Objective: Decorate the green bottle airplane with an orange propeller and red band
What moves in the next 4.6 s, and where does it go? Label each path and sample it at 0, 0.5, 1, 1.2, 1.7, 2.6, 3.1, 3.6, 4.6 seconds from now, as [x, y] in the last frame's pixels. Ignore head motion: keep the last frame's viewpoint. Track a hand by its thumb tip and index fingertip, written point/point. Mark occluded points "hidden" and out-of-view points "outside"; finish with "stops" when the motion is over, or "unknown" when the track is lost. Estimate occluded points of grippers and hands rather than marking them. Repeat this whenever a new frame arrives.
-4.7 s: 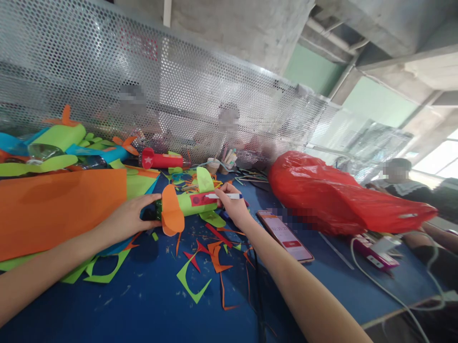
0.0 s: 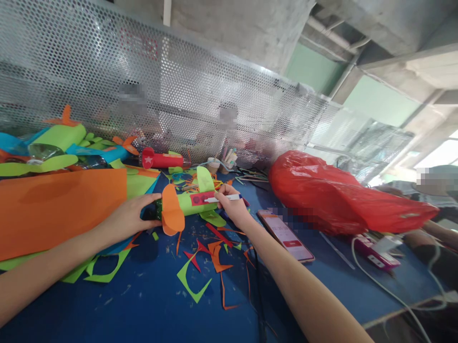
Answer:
right hand: [214, 193]/[220, 198] [215, 194]/[221, 198] [217, 194]/[222, 198] [217, 194]/[222, 198] [216, 194]/[221, 198] [216, 193]/[222, 197] [222, 186]/[224, 192] [215, 192]/[221, 197] [216, 193]/[222, 196]

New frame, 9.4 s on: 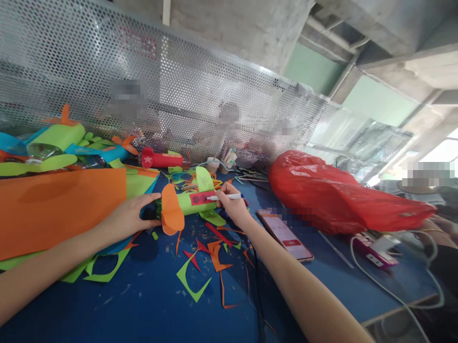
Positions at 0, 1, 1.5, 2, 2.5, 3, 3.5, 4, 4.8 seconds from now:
white marker pen with blue end: [225, 197] [222, 198] [223, 198] [224, 198] [223, 198] [222, 197] [221, 198] [234, 193] [229, 196]

